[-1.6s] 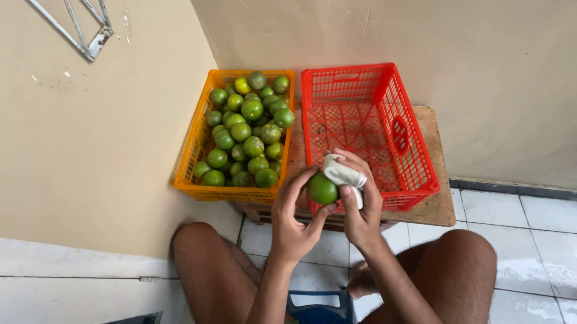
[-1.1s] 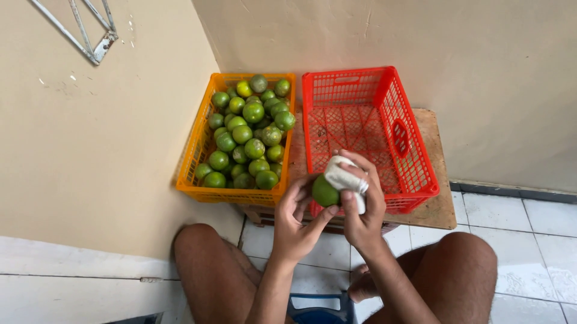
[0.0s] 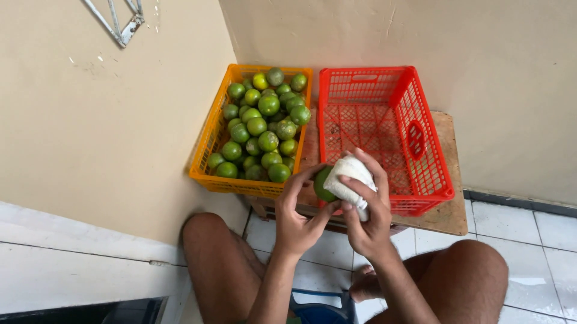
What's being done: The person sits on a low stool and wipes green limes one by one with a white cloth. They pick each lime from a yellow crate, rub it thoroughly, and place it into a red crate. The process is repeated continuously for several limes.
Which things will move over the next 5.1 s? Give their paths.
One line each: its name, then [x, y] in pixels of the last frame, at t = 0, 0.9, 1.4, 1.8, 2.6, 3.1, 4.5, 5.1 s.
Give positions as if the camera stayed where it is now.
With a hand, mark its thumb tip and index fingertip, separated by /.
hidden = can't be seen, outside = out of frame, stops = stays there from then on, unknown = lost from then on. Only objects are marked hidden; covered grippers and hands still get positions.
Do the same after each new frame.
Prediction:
white cloth: [350, 181] [366, 188] [354, 176] [360, 191] [380, 160] [466, 149] [428, 150] [422, 153]
green lime: [326, 183] [341, 188] [338, 183] [338, 178] [350, 180] [355, 160] [338, 190] [338, 190]
left hand: [344, 201]/[323, 164] [357, 214]/[339, 170] [350, 198]/[333, 161] [349, 199]/[318, 154] [355, 202]/[334, 160] [352, 176]/[359, 153] [304, 123]/[308, 105] [242, 109]/[246, 98]
right hand: [346, 198]/[340, 175] [367, 215]/[364, 187] [355, 190]/[350, 165] [352, 212]/[350, 190] [385, 166]/[372, 151] [455, 148]/[486, 138] [428, 150]/[439, 150] [422, 153]/[435, 154]

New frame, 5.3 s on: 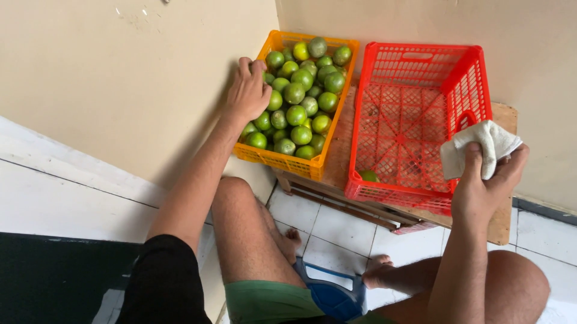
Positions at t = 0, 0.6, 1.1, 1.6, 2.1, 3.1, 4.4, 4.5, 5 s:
white cloth: [479, 148] [442, 152] [443, 157] [407, 181] [396, 185] [406, 179] [401, 184] stops
green lime: hidden [360, 159] [419, 178] hidden hidden [376, 175] [372, 180] stops
left hand: [264, 87]/[264, 71] [370, 180]/[360, 142] [412, 191]/[428, 155] [398, 194]/[393, 169] [383, 185]/[384, 156] [390, 190]/[384, 156] [386, 194]/[384, 161] [388, 196]/[383, 162] [383, 196]/[377, 160]
right hand: [477, 147]/[493, 150] [428, 150]/[469, 121] [457, 171]/[452, 146] [391, 212]/[383, 183] [378, 212]/[372, 185] [405, 198]/[387, 172] [398, 202]/[384, 176] [398, 202]/[386, 176] [400, 198]/[390, 174]

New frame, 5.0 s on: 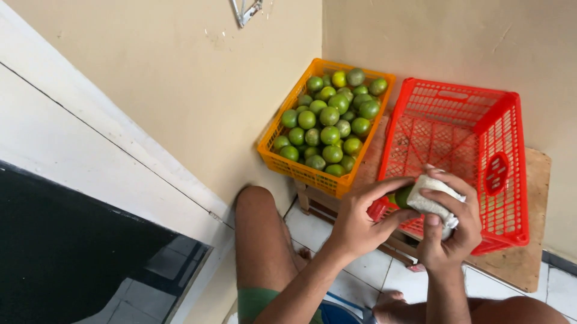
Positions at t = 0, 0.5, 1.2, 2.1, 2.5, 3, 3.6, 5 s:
white cloth: [435, 201] [442, 197] [469, 194] [448, 199] [464, 197] [455, 194] [443, 207] [440, 207]
green lime: [406, 196] [412, 195] [436, 195] [437, 200] [437, 202] [427, 196] [421, 195] [416, 193]
left hand: [417, 213]/[415, 178] [420, 210]/[418, 179] [440, 209]/[439, 178] [432, 204]/[435, 176] [443, 217]/[442, 186] [434, 208]/[433, 178] [432, 212]/[431, 182] [431, 204]/[429, 177]
right hand: [435, 215]/[425, 193] [441, 212]/[432, 188] [469, 207]/[464, 181] [436, 208]/[435, 189] [459, 210]/[450, 184] [447, 207]/[442, 183] [437, 223]/[428, 201] [441, 227]/[425, 202]

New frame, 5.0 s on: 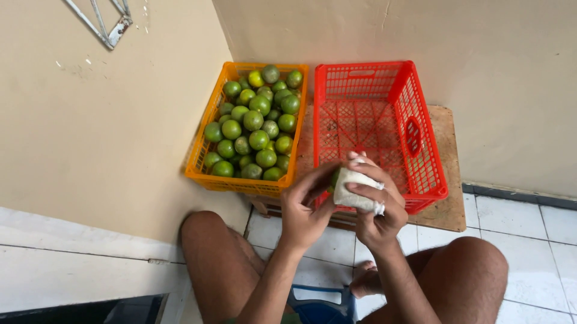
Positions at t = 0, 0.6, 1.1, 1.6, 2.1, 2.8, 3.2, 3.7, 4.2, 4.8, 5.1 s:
white cloth: [358, 189] [366, 170] [355, 169] [359, 172] [364, 172] [351, 169] [371, 179] [378, 182] [379, 170] [382, 177] [391, 173]
green lime: [336, 181] [346, 182] [331, 174] [338, 181] [342, 178] [329, 171] [348, 190] [355, 192] [359, 192] [366, 192] [367, 189]
left hand: [351, 188]/[343, 163] [357, 193]/[343, 165] [346, 185]/[331, 158] [352, 192]/[337, 164] [358, 189]/[343, 160] [341, 182]/[329, 159] [359, 201]/[348, 172] [368, 205]/[355, 176] [364, 207]/[352, 179] [371, 204]/[355, 178] [376, 206]/[360, 176]
right hand: [361, 210]/[347, 187] [371, 185]/[355, 166] [360, 186]/[347, 165] [367, 186]/[350, 167] [372, 187]/[358, 170] [358, 185]/[349, 170] [382, 189]/[361, 174] [393, 187]/[370, 175] [386, 183]/[377, 169] [389, 185]/[376, 169] [379, 176]/[384, 163]

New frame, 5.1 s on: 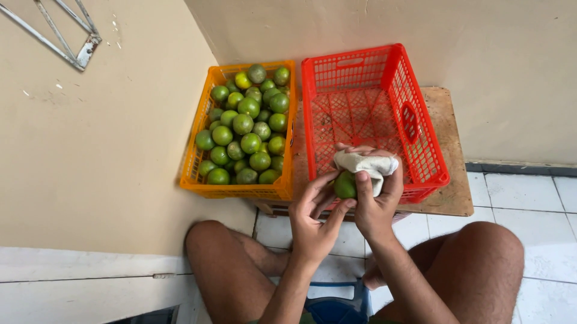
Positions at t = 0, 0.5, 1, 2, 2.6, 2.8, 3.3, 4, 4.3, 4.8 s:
white cloth: [367, 166] [346, 180] [344, 177] [348, 181] [346, 177] [337, 190] [336, 195] [348, 180] [340, 185] [339, 190]
green lime: [346, 184] [323, 179] [329, 189] [330, 190] [331, 191] [332, 191] [332, 192] [333, 192] [319, 182] [328, 195]
left hand: [356, 200]/[339, 172] [333, 195]/[318, 171] [345, 199]/[322, 177] [341, 198]/[328, 171] [337, 199]/[325, 172] [333, 198]/[322, 171] [328, 194]/[322, 171] [341, 203]/[330, 175] [333, 195]/[320, 170] [334, 201]/[322, 175]
right hand: [354, 170]/[360, 157] [334, 194]/[338, 175] [334, 185]/[332, 167] [346, 197]/[337, 175] [346, 186]/[336, 170] [333, 200]/[326, 184] [330, 212]/[323, 192] [353, 195]/[343, 172] [339, 199]/[335, 179] [340, 205]/[334, 184]

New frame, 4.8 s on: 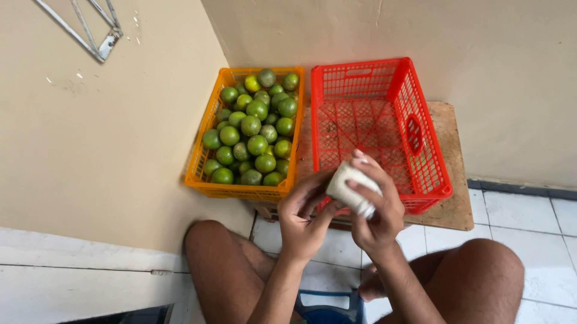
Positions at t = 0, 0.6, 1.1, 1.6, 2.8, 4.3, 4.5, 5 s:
white cloth: [352, 188] [362, 194] [353, 196] [352, 198] [350, 194] [366, 183] [352, 192] [342, 194]
green lime: [340, 193] [351, 209] hidden hidden hidden [351, 199] hidden hidden
left hand: [346, 199]/[335, 173] [355, 219]/[343, 186] [348, 209]/[338, 184] [344, 202]/[338, 179] [338, 200]/[332, 178] [357, 211]/[345, 184] [346, 201]/[336, 177] [329, 192]/[323, 169]
right hand: [353, 202]/[347, 182] [371, 206]/[358, 190] [358, 215]/[347, 190] [353, 226]/[343, 196] [349, 219]/[345, 190] [377, 200]/[361, 176] [357, 212]/[349, 188] [338, 214]/[336, 194]

